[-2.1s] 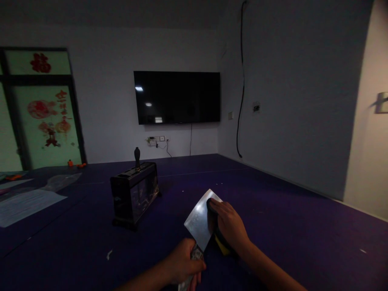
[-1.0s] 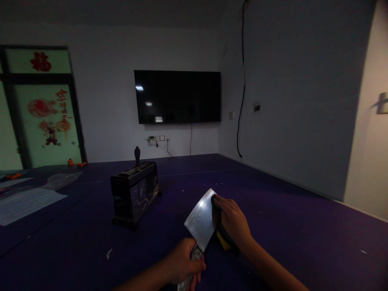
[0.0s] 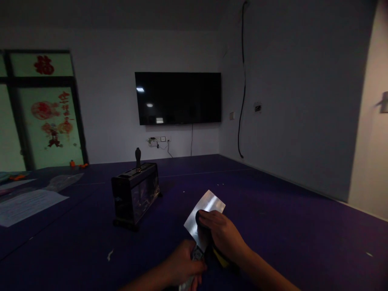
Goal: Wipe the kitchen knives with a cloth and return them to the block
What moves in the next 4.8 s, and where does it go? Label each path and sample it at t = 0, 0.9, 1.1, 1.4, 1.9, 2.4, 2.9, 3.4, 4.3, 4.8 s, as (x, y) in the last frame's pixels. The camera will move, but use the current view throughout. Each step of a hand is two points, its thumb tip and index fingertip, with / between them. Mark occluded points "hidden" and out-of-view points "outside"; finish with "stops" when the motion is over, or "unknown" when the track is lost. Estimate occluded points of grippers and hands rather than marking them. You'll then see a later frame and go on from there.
dark gray and yellow cloth: (213, 241) (212, 244) (213, 245) (209, 245) (210, 245) (208, 246) stops
left hand: (204, 270)/(204, 266) (206, 271)/(205, 268) (207, 271)/(206, 269) (209, 267)/(207, 269) (206, 270)/(207, 265) (209, 269)/(208, 259) (209, 267)/(210, 260) (210, 269)/(210, 267) (203, 267)/(205, 270) (208, 269)/(207, 266)
right hand: (212, 227)/(196, 221) (213, 229)/(196, 222) (212, 229)/(196, 223) (204, 243)/(188, 235) (207, 231)/(193, 224) (201, 241)/(187, 232) (199, 248)/(184, 236) (201, 240)/(187, 231) (195, 239)/(182, 228) (200, 243)/(184, 233)

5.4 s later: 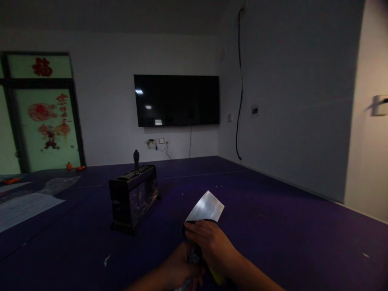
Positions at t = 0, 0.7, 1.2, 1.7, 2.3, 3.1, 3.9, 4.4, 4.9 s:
dark gray and yellow cloth: (205, 250) (204, 250) (207, 248) (205, 248) (208, 246) (214, 239) stops
left hand: (203, 273)/(206, 270) (202, 274)/(206, 267) (204, 274)/(205, 262) (205, 273)/(207, 271) (205, 274)/(204, 260) stops
right hand: (199, 244)/(183, 236) (192, 251)/(179, 238) (202, 233)/(187, 225) (197, 243)/(183, 233) (204, 228)/(190, 220) (210, 222)/(196, 212) (207, 225)/(192, 216) (206, 227)/(192, 218) (209, 224)/(195, 214)

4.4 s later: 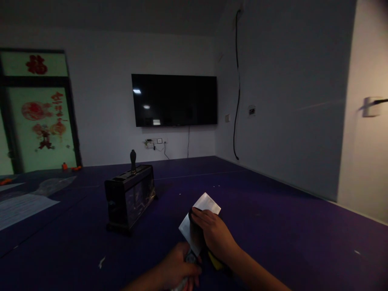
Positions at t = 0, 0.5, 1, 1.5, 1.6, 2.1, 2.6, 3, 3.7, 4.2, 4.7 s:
dark gray and yellow cloth: (207, 242) (209, 241) (209, 239) (211, 239) (216, 234) (211, 238) (219, 230) (214, 233) (220, 230) (219, 229) (216, 233)
left hand: (203, 274)/(201, 261) (204, 276)/(201, 263) (202, 276)/(201, 261) (203, 277)/(201, 262) (203, 279)/(201, 264) (204, 276)/(201, 262) (205, 280)/(201, 264) (203, 277)/(200, 262) (204, 282)/(202, 267) (203, 279)/(203, 265) (202, 274)/(200, 260)
right hand: (203, 227)/(189, 218) (206, 224)/(192, 214) (206, 224)/(192, 215) (209, 222)/(195, 211) (213, 216)/(199, 206) (208, 223)/(194, 214) (218, 212)/(205, 201) (212, 218)/(198, 208) (220, 212)/(208, 199) (220, 214)/(207, 201) (214, 217)/(202, 207)

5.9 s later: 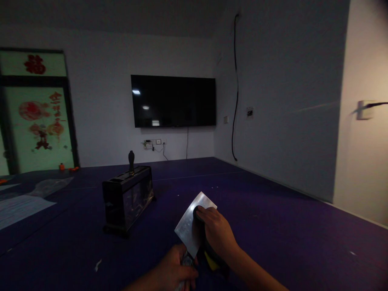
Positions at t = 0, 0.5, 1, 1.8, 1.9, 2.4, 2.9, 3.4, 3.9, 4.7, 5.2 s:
dark gray and yellow cloth: (209, 241) (217, 231) (215, 234) (214, 236) (210, 238) (213, 236) (215, 233) (209, 239) (210, 237) stops
right hand: (207, 220)/(194, 215) (218, 213)/(206, 202) (214, 217)/(203, 205) (214, 216)/(202, 208) (211, 218)/(198, 210) (214, 217)/(202, 209) (216, 214)/(205, 204) (209, 220)/(198, 211) (211, 221)/(200, 211) (212, 216)/(202, 204) (212, 216)/(202, 205)

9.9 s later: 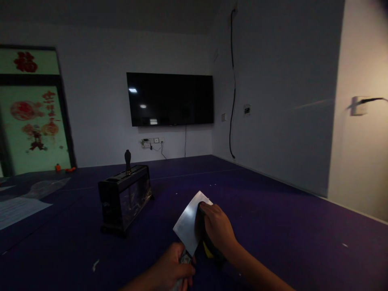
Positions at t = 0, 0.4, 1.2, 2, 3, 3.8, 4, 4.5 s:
dark gray and yellow cloth: (208, 234) (211, 230) (206, 238) (202, 241) (212, 229) (201, 242) stops
right hand: (208, 216)/(197, 207) (212, 211)/(202, 203) (206, 218)/(194, 209) (201, 223)/(188, 216) (213, 210)/(202, 198) (200, 228)/(187, 219) stops

